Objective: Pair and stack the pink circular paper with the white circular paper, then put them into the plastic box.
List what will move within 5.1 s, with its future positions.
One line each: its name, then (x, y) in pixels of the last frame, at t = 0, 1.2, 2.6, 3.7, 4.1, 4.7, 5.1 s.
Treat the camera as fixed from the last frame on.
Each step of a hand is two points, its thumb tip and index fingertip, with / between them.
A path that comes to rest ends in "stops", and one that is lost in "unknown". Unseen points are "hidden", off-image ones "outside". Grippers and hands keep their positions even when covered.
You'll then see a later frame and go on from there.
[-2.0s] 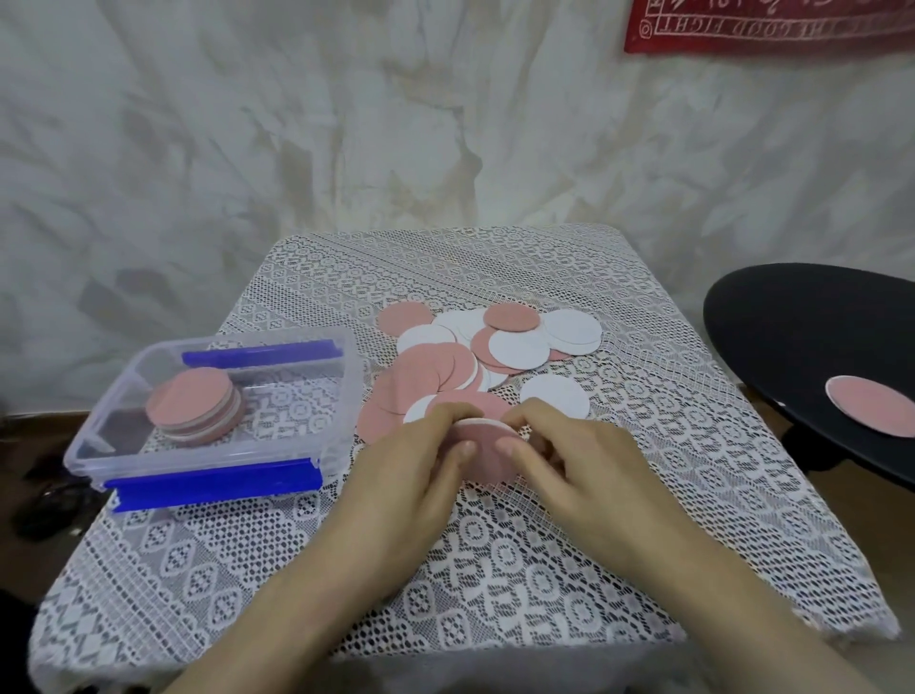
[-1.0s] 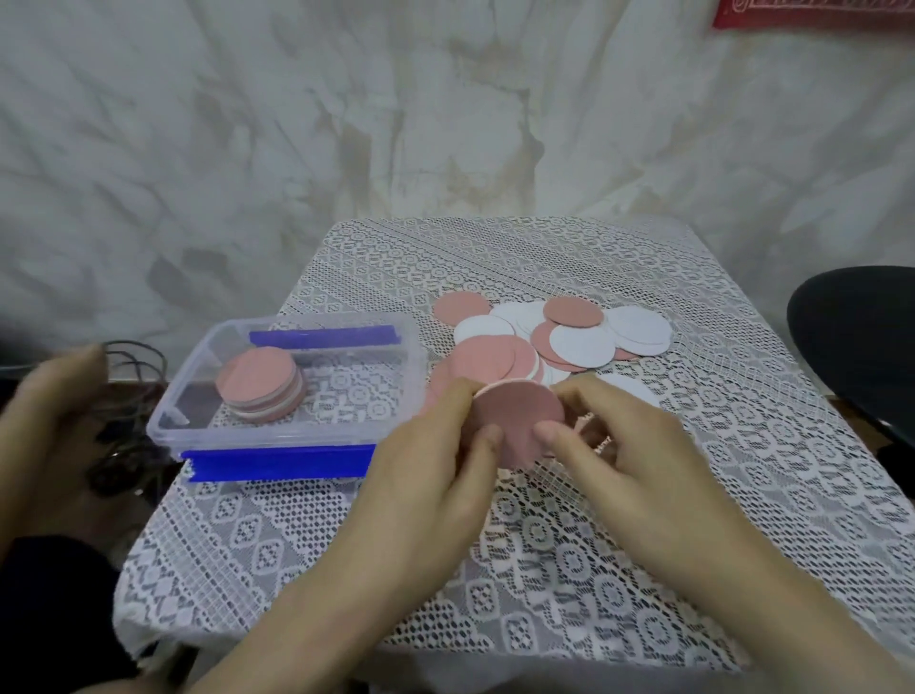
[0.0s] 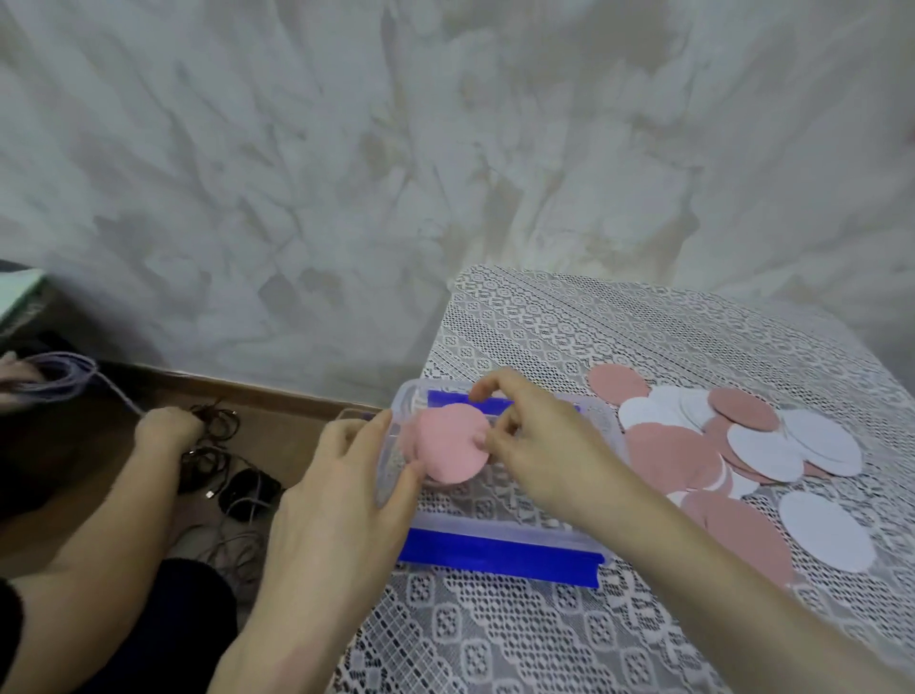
white-topped stack of paper circles: hidden hidden hidden (812, 563) (759, 597) (753, 570) (758, 571)
left hand: (426, 452)/(405, 402) (475, 456)/(452, 425) (802, 538)/(759, 463) (809, 584)/(745, 501) (765, 578)/(756, 581) (747, 538)/(740, 547) (734, 528)/(757, 554)
right hand: (476, 429)/(468, 409) (540, 432)/(550, 410) (784, 504)/(767, 491) (826, 525)/(842, 539) (791, 568)/(789, 568) (799, 525)/(849, 555) (822, 545)/(824, 569)

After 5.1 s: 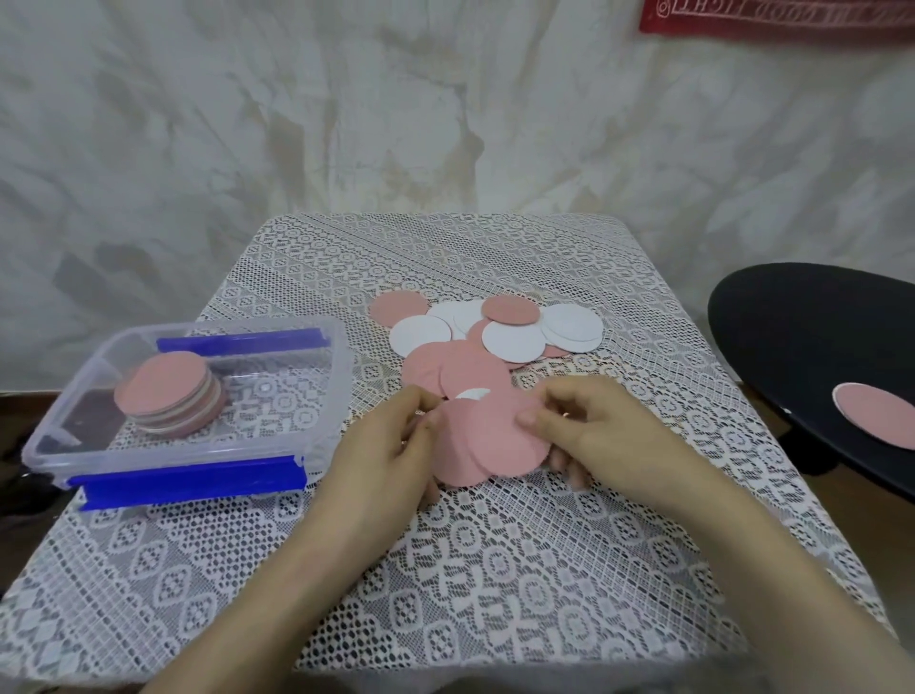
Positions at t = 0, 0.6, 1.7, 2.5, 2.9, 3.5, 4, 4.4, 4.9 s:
white-topped stack of paper circles: (460, 444) (440, 442) (478, 473) (470, 475) (406, 448) (204, 435) (128, 379) (133, 387) (144, 375)
left hand: (434, 409)/(453, 428) (427, 421)/(433, 434) (469, 465)/(481, 452) (457, 474)/(464, 468) (404, 449)/(401, 446) (183, 431)/(178, 409) (51, 395)/(55, 388) (61, 392)/(56, 342) (71, 399)/(66, 345)
right hand: (520, 409)/(521, 429) (480, 438)/(511, 403) (494, 463)/(516, 475) (480, 479)/(501, 489) (437, 444)/(444, 458) (247, 423)/(238, 428) (182, 362)/(175, 358) (121, 423)/(157, 377) (158, 398)/(157, 361)

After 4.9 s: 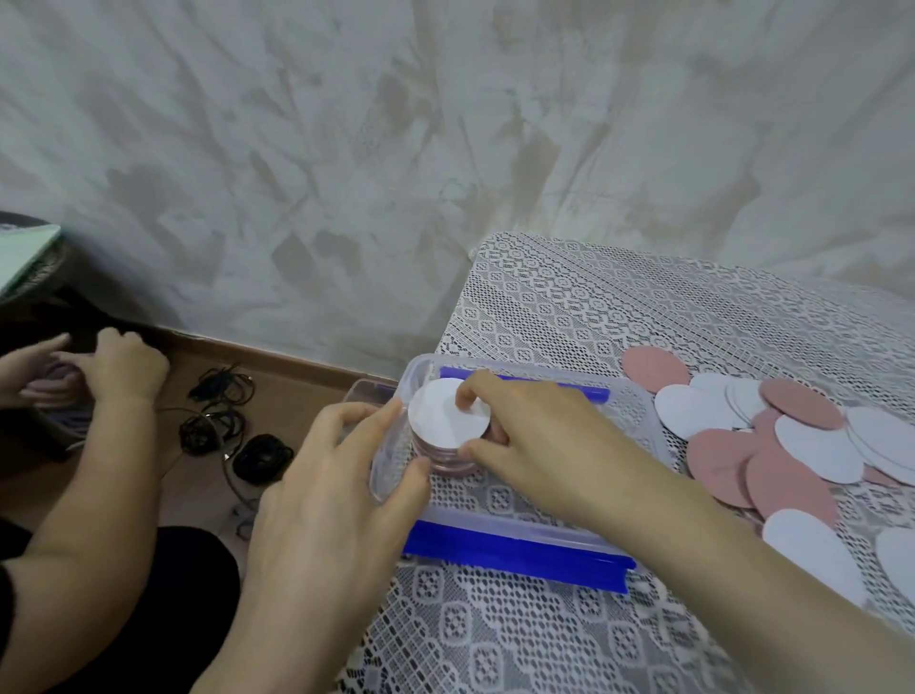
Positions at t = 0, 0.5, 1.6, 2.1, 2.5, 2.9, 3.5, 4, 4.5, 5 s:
white-topped stack of paper circles: (448, 412) (470, 421) stops
pink-topped stack of paper circles: (898, 561) (898, 561) (889, 553) (895, 561) (883, 552) (885, 567) (820, 592) (744, 576) (751, 576) (739, 578)
left hand: (431, 447)/(407, 377) (474, 429)/(454, 416) (877, 607)/(820, 540) (863, 625)/(828, 543) (857, 594)/(828, 520) (854, 597)/(830, 527) outside/(898, 597) (779, 566)/(791, 598) (800, 577)/(830, 583) (768, 568)/(772, 587)
right hand: (460, 440)/(455, 397) (534, 438)/(547, 406) outside/(888, 513) outside outside outside (901, 603)/(890, 622) (850, 570)/(875, 547) (874, 587)/(878, 600) (826, 544)/(835, 555)

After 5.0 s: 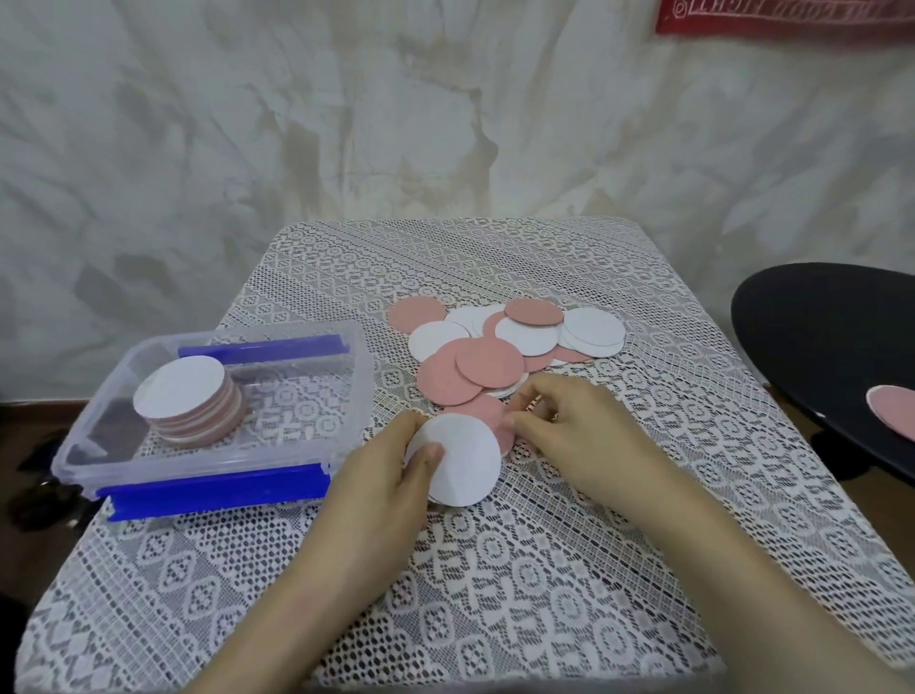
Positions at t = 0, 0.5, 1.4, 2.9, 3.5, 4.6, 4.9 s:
pink-topped stack of paper circles: (455, 459) (454, 456) (518, 466) (533, 454) (454, 445) (296, 433) (206, 397)
left hand: (436, 437)/(442, 451) (436, 434)/(450, 445) (510, 449)/(523, 445) (531, 458)/(528, 460) (455, 447)/(451, 444) (150, 437)/(160, 432) (50, 417)/(61, 416)
right hand: (502, 411)/(511, 418) (511, 420)/(535, 415) (545, 457)/(558, 465) (547, 463)/(566, 477) (490, 444)/(480, 454) (316, 407)/(308, 403) (231, 372)/(219, 373)

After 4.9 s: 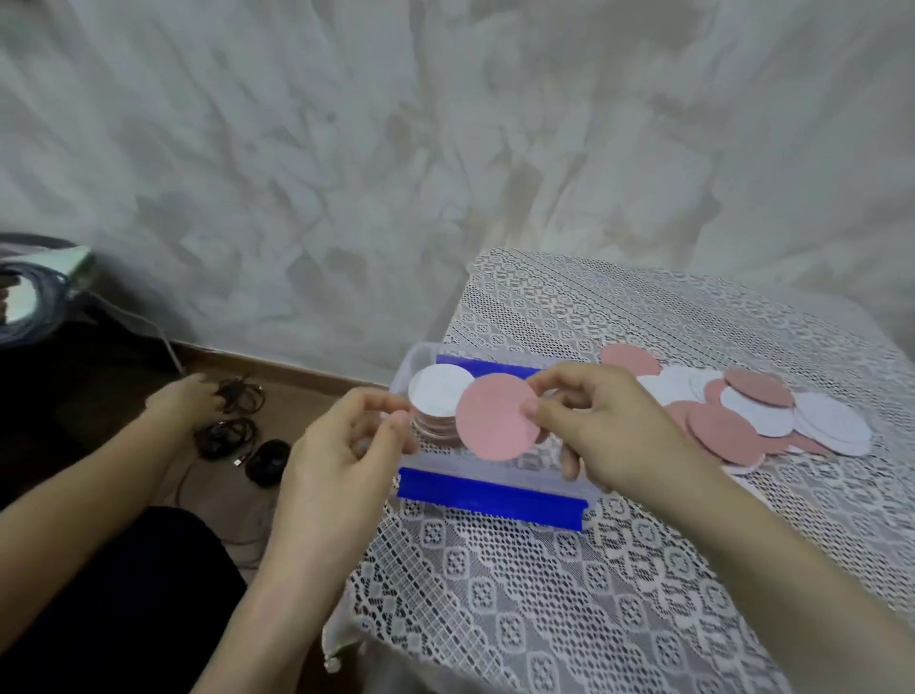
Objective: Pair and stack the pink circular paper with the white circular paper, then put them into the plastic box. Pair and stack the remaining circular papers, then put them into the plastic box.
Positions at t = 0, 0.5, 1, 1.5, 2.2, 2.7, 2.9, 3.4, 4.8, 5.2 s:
clear plastic box with blue latches: (493, 434) (493, 434) (493, 434) (498, 431) (553, 448) (537, 468) (540, 450) (534, 443) (476, 421) (476, 421)
pink-topped stack of paper circles: (497, 416) (448, 407) (447, 392) (554, 454) stops
left hand: (398, 411)/(412, 414) (404, 411)/(394, 364) (396, 417)/(400, 364) (419, 417)/(398, 365) (452, 410)/(454, 383) (480, 418)/(470, 408) (477, 402)/(454, 368) (470, 407)/(435, 357) (662, 410)/(643, 384) (756, 446)/(730, 407)
right hand: (527, 400)/(523, 401) (447, 405)/(462, 389) (458, 406)/(452, 369) (595, 416)/(592, 390) (597, 495)/(586, 456) (622, 489)/(620, 411) (624, 433)/(597, 380) (643, 478)/(654, 418) (747, 422)/(731, 393) (820, 465)/(804, 439)

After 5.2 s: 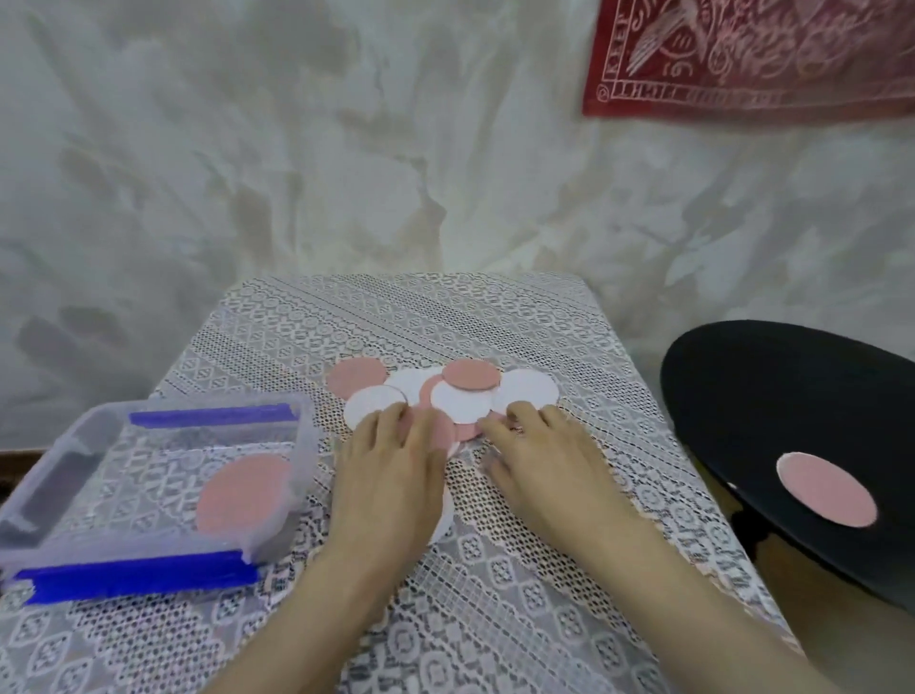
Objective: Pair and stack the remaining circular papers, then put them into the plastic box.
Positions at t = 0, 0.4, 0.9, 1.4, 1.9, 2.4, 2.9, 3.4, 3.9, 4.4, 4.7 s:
pink paper circle: (430, 429) (431, 436) (418, 470) (426, 480) (426, 480) (426, 480) (426, 480) (426, 480) (438, 493) (447, 500) (398, 537)
pink paper circle: (357, 378) (357, 378) (357, 378) (357, 378) (359, 381) (397, 382) (400, 381) stops
left hand: (437, 444)/(426, 410) (440, 455)/(431, 419) (406, 500)/(407, 451) (397, 533)/(394, 467) (400, 526)/(390, 470) (399, 515)/(392, 461) (404, 527)/(392, 475) (409, 530)/(401, 471) (434, 530)/(431, 456) (428, 525)/(421, 453) (385, 523)/(385, 537)
right hand: (486, 449)/(486, 426) (465, 401)/(454, 372) (461, 426)/(442, 407) (425, 403)/(389, 380) (403, 394)/(360, 380) (468, 444)/(443, 409) (440, 412)/(411, 384) (472, 471)/(440, 430) (433, 506)/(443, 465) (461, 488)/(463, 507) (440, 483)/(444, 500)

